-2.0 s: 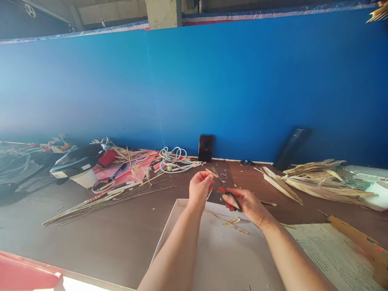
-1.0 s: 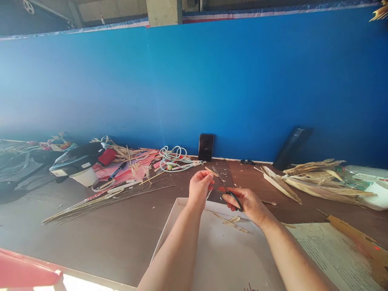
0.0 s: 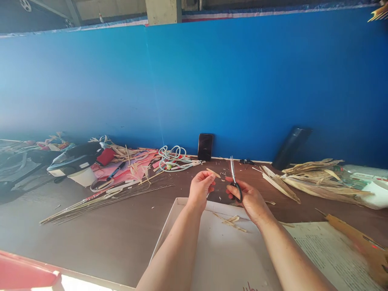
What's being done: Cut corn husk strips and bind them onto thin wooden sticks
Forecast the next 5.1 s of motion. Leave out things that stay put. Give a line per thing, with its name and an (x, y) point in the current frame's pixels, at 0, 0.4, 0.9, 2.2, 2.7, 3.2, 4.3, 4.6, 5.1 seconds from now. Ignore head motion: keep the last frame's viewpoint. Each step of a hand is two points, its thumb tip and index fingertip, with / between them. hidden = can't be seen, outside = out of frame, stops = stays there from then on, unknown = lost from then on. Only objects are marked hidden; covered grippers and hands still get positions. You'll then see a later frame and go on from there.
black-handled scissors: (235, 182) (239, 181) (239, 182) (228, 191) stops
small corn husk piece on stick: (213, 174) (222, 180) (225, 181) (218, 178) stops
left hand: (216, 174)/(214, 176) (225, 181)/(222, 183) (228, 183)/(224, 185) (219, 177)/(218, 180) stops
right hand: (229, 186)/(227, 178) (232, 185)/(230, 175) (232, 187)/(229, 177) (224, 196)/(220, 190) (224, 196)/(220, 190) (224, 197)/(219, 190) (224, 196)/(222, 197) (224, 195)/(221, 196) (224, 195)/(220, 192)

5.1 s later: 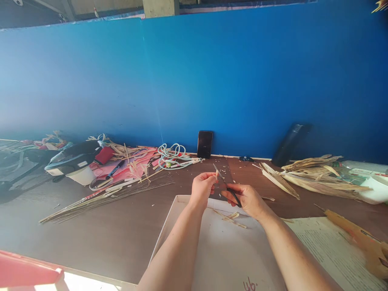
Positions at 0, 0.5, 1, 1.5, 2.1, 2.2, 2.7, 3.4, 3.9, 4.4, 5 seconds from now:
black-handled scissors: (228, 188) (231, 182) (238, 179) (240, 177) (243, 176) (242, 176) (239, 178) (227, 189) (227, 189) (228, 189) (232, 180)
small corn husk piece on stick: (216, 175) (216, 175) (223, 178) (226, 178) (230, 183) (230, 184) (230, 185) (215, 174) stops
left hand: (217, 177)/(218, 175) (218, 174)/(218, 174) (221, 177)/(218, 177) (223, 177)/(219, 177) (230, 184)/(228, 185) (231, 185)/(229, 188) (229, 186)/(229, 188) (215, 173)/(216, 175) stops
right hand: (224, 192)/(219, 189) (226, 187)/(223, 181) (231, 181)/(229, 174) (231, 181)/(231, 171) (232, 182)/(234, 172) (233, 182)/(234, 172) (230, 184)/(232, 174) (223, 193)/(218, 186) (223, 194)/(219, 186) (223, 194)/(219, 186) (227, 185)/(225, 178)

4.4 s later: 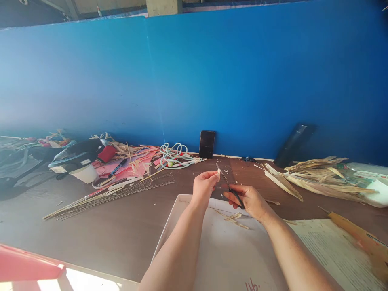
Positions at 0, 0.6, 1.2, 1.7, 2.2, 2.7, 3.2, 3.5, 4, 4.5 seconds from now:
black-handled scissors: (230, 189) (235, 181) (238, 180) (238, 181) (244, 179) (242, 179) (241, 179) (241, 179) (251, 176) (247, 177)
small corn husk piece on stick: (219, 174) (219, 175) (226, 179) (227, 182) (229, 187) (215, 196) (217, 210) (214, 217) stops
small corn husk piece on stick: (219, 212) (219, 212) (219, 212) (219, 212) (219, 212) (219, 212) (219, 212) (220, 213) (230, 188) (231, 179)
left hand: (219, 174)/(220, 174) (220, 173)/(219, 175) (227, 177)/(225, 176) (227, 178)/(225, 177) (229, 184)/(228, 185) (212, 206)/(216, 208) (214, 209)/(219, 212) (214, 209)/(218, 213) (226, 196)/(225, 196) (235, 190)/(232, 186)
right hand: (226, 194)/(221, 186) (229, 186)/(227, 179) (231, 184)/(229, 175) (231, 187)/(228, 177) (235, 180)/(234, 175) (234, 182)/(234, 177) (234, 182)/(233, 177) (234, 182)/(233, 178) (242, 177)/(240, 173) (238, 179)/(237, 172)

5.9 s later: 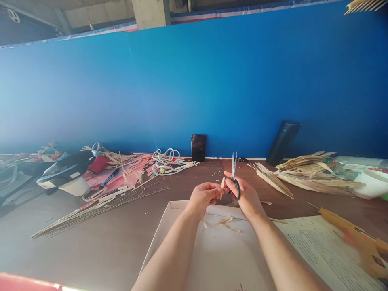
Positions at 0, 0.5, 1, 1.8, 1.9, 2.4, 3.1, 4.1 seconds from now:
black-handled scissors: (234, 178) (221, 187) (222, 187) (221, 188) (221, 188) (221, 188) (223, 186) (225, 184)
small corn husk piece on stick: (222, 185) (213, 176) (213, 176) (213, 176) (213, 176) (213, 177) (213, 178) (208, 177)
left hand: (222, 188)/(222, 189) (214, 180)/(213, 180) (215, 180)/(215, 179) (214, 181)/(215, 178) (214, 181)/(215, 178) (214, 182)/(216, 179) (215, 181)/(215, 179) (207, 177)/(207, 177)
right hand: (228, 180)/(225, 172) (217, 192)/(213, 184) (217, 193)/(213, 184) (217, 194)/(213, 185) (217, 194)/(213, 185) (217, 193)/(213, 184) (218, 192)/(215, 183) (218, 190)/(216, 180)

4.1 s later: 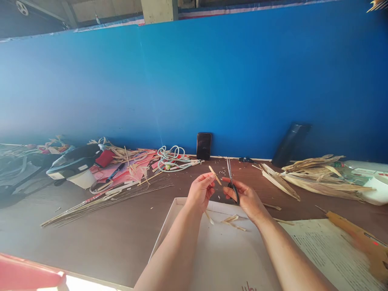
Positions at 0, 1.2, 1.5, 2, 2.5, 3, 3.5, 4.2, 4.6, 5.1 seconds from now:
black-handled scissors: (232, 183) (226, 190) (226, 190) (226, 190) (226, 190) (226, 190) (226, 190) (225, 190) (230, 184) (235, 180)
right hand: (225, 188)/(223, 178) (223, 194)/(216, 188) (223, 194)/(216, 188) (223, 194)/(216, 188) (222, 193)/(216, 188) (222, 194)/(216, 188) (222, 195)/(216, 188) (223, 194)/(217, 188) (224, 188)/(220, 181) (228, 184)/(226, 176)

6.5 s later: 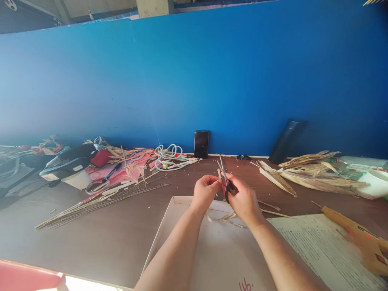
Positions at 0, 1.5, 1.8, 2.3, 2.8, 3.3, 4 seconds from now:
black-handled scissors: (226, 179) (226, 184) (225, 184) (225, 184) (225, 184) (228, 181) (234, 177)
small corn husk piece on stick: (219, 176) (216, 173) (217, 173) (217, 174) (217, 174) (217, 174) (205, 196)
left hand: (222, 179)/(221, 182) (217, 177)/(217, 177) (218, 177)/(217, 177) (218, 177)/(218, 177) (218, 177)/(217, 177) (218, 177)/(217, 177) (201, 208)/(206, 210)
right hand: (225, 186)/(223, 173) (220, 191)/(216, 183) (221, 189)/(217, 183) (221, 190)/(217, 184) (221, 190)/(217, 183) (223, 184)/(220, 178) (228, 179)/(226, 175)

